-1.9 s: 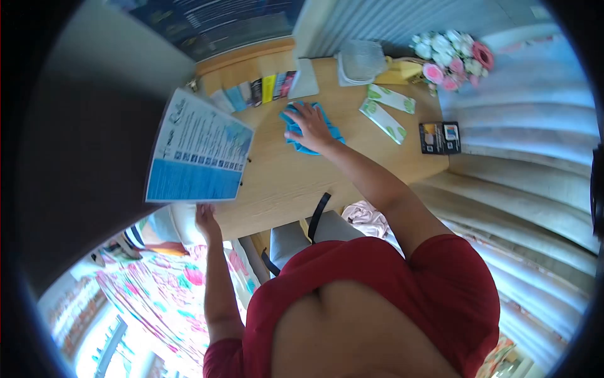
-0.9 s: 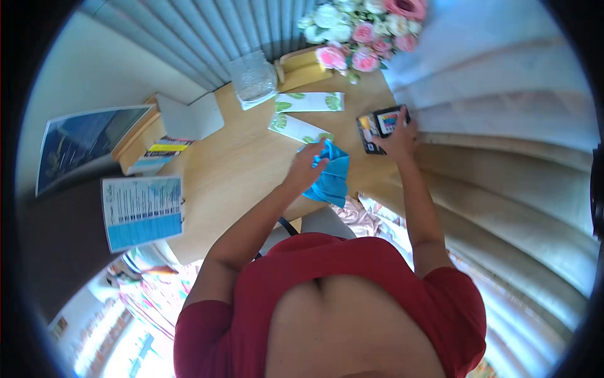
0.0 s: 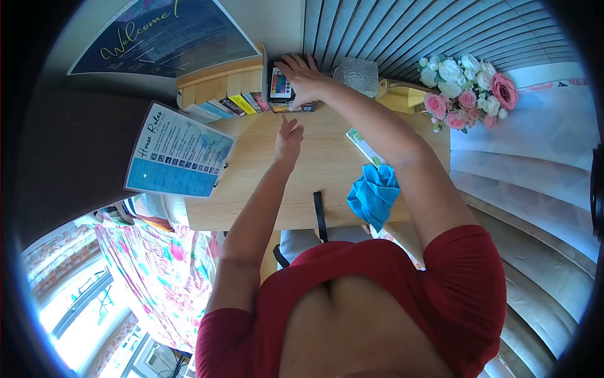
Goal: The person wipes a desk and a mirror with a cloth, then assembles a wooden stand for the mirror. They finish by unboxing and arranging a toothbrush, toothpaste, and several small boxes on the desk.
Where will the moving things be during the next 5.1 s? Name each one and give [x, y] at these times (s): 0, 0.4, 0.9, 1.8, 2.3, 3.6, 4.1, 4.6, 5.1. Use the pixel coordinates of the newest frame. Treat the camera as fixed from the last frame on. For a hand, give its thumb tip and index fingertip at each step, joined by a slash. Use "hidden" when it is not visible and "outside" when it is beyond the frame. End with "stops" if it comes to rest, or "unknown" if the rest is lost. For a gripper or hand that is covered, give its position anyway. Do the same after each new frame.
small remote with colored buttons: [280, 83] [308, 71] [348, 75] [271, 159] [271, 157] [284, 147] [283, 155] [283, 160] [283, 160]
bubble-wrapped cube lamp: [357, 77] [357, 77] [345, 95] [277, 165] [275, 166] [282, 156] [282, 161] stops
left hand: [300, 127]/[287, 117] [303, 114]/[294, 109] [337, 117]/[329, 100] [267, 200]/[242, 185] [243, 162]/[252, 160] [271, 148]/[266, 145] [269, 159]/[265, 156] [265, 164]/[260, 159] [267, 166]/[259, 159]
right hand: [294, 107]/[278, 62] [306, 94]/[308, 56] [338, 94]/[358, 66] [302, 154]/[312, 131] [292, 154]/[295, 150] [305, 147]/[290, 147] [302, 154]/[290, 154] [282, 130]/[281, 131] [257, 138]/[261, 147]

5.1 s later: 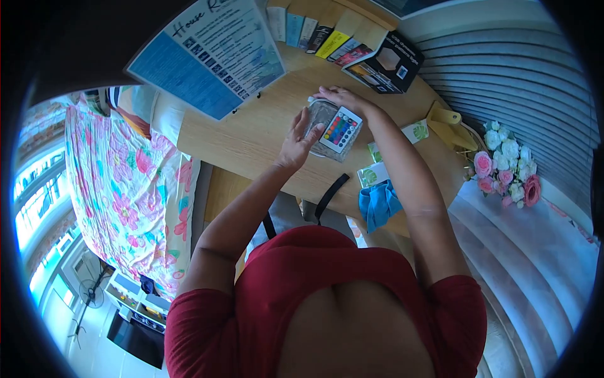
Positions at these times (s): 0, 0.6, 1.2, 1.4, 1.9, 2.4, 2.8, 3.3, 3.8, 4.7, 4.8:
blue cleaning cloth: [379, 204] [379, 204] [379, 204] [391, 199] [415, 161] [412, 128] [433, 190] [434, 155] [442, 181] [435, 224] [435, 224]
small remote with colored buttons: [341, 129] [330, 123] [344, 126] stops
white leaf-print packet: [404, 138] [404, 138] [404, 138] [404, 138] [378, 176] [389, 161] [367, 171] stops
white leaf-print packet: [378, 172] [378, 172] [378, 172] [378, 172] [344, 183] [364, 164] [351, 184] stops
rounded rectangular mirror: [467, 129] [467, 129] [467, 129] [467, 129] [467, 129] [467, 129] [467, 129] [466, 138] [459, 153] [390, 165] [388, 169]
slotted wooden stand base: [445, 129] [445, 129] [445, 129] [445, 129] [445, 129] [445, 129] [445, 129] [442, 124] [414, 171] [369, 202] [369, 202]
wooden stand side support: [445, 116] [445, 116] [445, 116] [445, 116] [445, 116] [445, 116] [445, 116] [444, 115] [422, 155] [381, 150] [369, 158]
wooden stand side support: [464, 141] [464, 141] [464, 141] [464, 141] [464, 141] [464, 141] [465, 141] [466, 142] [446, 175] [424, 184] [424, 184]
left hand: [321, 125]/[306, 109] [316, 118]/[314, 111] [381, 192]/[395, 164] [402, 177]/[417, 145] [358, 198]/[386, 184] [363, 175]/[385, 158] [451, 140]/[475, 119] [449, 126]/[471, 118] [446, 155]/[461, 125] [398, 153]/[407, 130] [391, 150]/[397, 127]
right hand: [319, 88]/[312, 97] [350, 125]/[351, 124] [406, 175]/[421, 173] [383, 200]/[408, 192] [402, 171]/[419, 158] [405, 138]/[417, 123] [423, 187]/[440, 184] [419, 152]/[433, 141] [432, 177]/[447, 174] [411, 193]/[425, 182] [405, 211]/[415, 203]

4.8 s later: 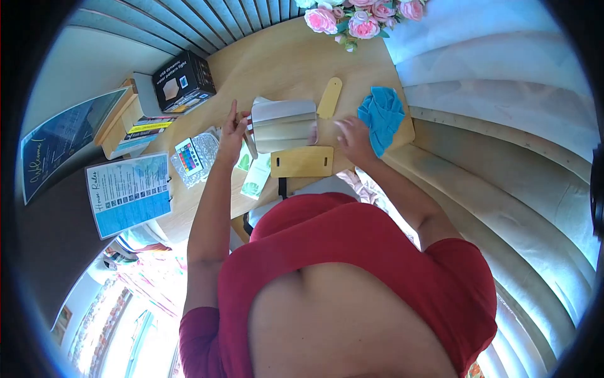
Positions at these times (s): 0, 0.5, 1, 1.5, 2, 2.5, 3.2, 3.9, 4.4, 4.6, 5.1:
blue cleaning cloth: [380, 116] [380, 116] [382, 113] [382, 81] [362, 51] [369, 28] [392, 96] [397, 96] [407, 87] [400, 110] [403, 104]
rounded rectangular mirror: [284, 125] [298, 120] stops
wooden stand side support: [249, 141] [249, 167] [248, 160] [248, 154] stops
pink and white flower arrangement: [359, 18] [359, 18] [359, 18] outside [304, 5] [271, 23] [266, 25] stops
white and beige curtain: [500, 115] [500, 115] [500, 115] [500, 115] [500, 115] [500, 115] [500, 115] [499, 133] [500, 130] [495, 123] [499, 121]
left hand: [247, 120]/[237, 100] [249, 132]/[241, 120] [258, 138]/[250, 118] [329, 31]/[325, 13] [273, 70]/[268, 51] [253, 80]/[246, 63] [254, 90]/[248, 74] [418, 60]/[400, 43] [438, 118]/[435, 98] [427, 91]/[422, 85] [412, 94]/[401, 83]
right hand: [341, 136]/[338, 122] [336, 148]/[340, 147] [360, 114]/[372, 98] [364, 89]/[373, 72] [335, 65]/[337, 45] [349, 32]/[362, 21] [389, 86]/[404, 83] stops

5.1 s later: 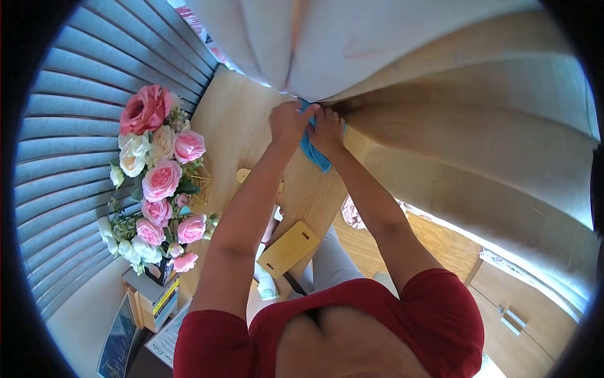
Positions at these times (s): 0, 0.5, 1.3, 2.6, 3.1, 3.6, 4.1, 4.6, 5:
blue cleaning cloth: [316, 142] [313, 146] [318, 162] stops
pink and white flower arrangement: [156, 184] [156, 184] [166, 187] [188, 130] [192, 132] [190, 131] [202, 121] [192, 125] [192, 125]
large dark pink rose: [146, 111] [146, 111] [150, 104] [175, 56] [179, 51] [227, 63] [314, 117] [302, 223] [314, 238]
white and beige curtain: [420, 76] [406, 83] [454, 61] stops
left hand: [323, 113]/[306, 110] [327, 104]/[321, 97] unknown
right hand: [306, 123]/[318, 105] [307, 124]/[315, 108] [203, 190]/[196, 173] [213, 143]/[203, 121] [241, 98]/[230, 89] [199, 77]/[195, 88] [282, 85]/[270, 93] [296, 195]/[290, 168] [309, 237]/[305, 216]

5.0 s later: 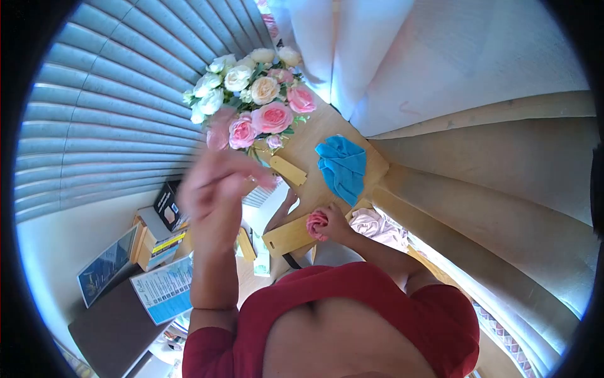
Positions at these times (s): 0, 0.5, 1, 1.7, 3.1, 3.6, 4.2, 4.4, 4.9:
pink and white flower arrangement: [248, 101] [248, 101] [248, 101] [257, 101] [266, 92] [258, 93] [254, 90] [258, 91] [253, 95]
large dark pink rose: [318, 225] [322, 151] [226, 100] [256, 97] [254, 86] [235, 94] [235, 94] [241, 88] [248, 92]
left hand: [243, 191]/[232, 128] outside [197, 183]/[191, 180] [200, 125]/[196, 120] [255, 150]/[256, 144] [218, 140]/[202, 128] [214, 108]/[211, 104] [221, 112]/[216, 104] [215, 122]/[207, 105]
right hand: [314, 229]/[316, 211] [325, 149]/[318, 134] [224, 101]/[235, 86] [318, 119]/[320, 111] [294, 130]/[294, 121] [251, 169]/[242, 148] [252, 156]/[241, 141] [239, 129]/[228, 117] [250, 145]/[237, 143]

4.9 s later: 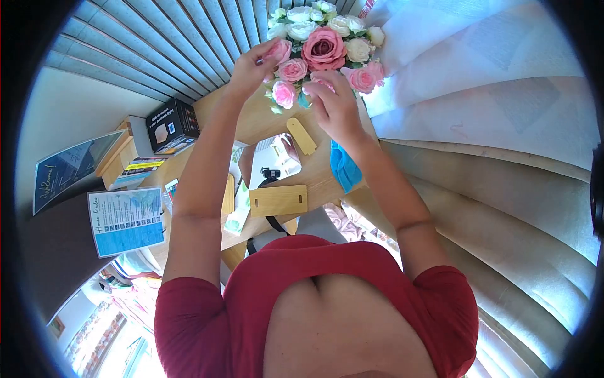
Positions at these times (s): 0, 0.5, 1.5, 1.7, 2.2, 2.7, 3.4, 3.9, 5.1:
rounded rectangular mirror: [270, 161] [270, 161] [275, 163] [294, 155] [346, 150] [340, 151] stops
slotted wooden stand base: [278, 200] [278, 200] [280, 203] [286, 203] [292, 193] [286, 180] stops
wooden stand side support: [228, 195] [228, 195] [228, 195] [228, 195] [228, 195] [228, 195] [228, 195] [228, 188] [224, 183]
wooden stand side support: [301, 136] [301, 136] [301, 136] [301, 136] [301, 136] [294, 133] [319, 167] [317, 171] [313, 167]
left hand: [280, 57]/[277, 39] [233, 112]/[219, 98] [261, 213]/[241, 201] [266, 216]/[250, 202] [274, 208]/[266, 197] [268, 199]/[261, 188] [266, 205]/[261, 189] [238, 197]/[227, 182] [234, 190]/[247, 172]
right hand: [314, 94]/[309, 85] [303, 142]/[302, 136] [270, 144]/[277, 140] [297, 131]/[302, 129] [357, 132]/[359, 135] [292, 135]/[298, 124] [319, 168]/[320, 159] [314, 173]/[315, 162] [313, 197]/[317, 188]

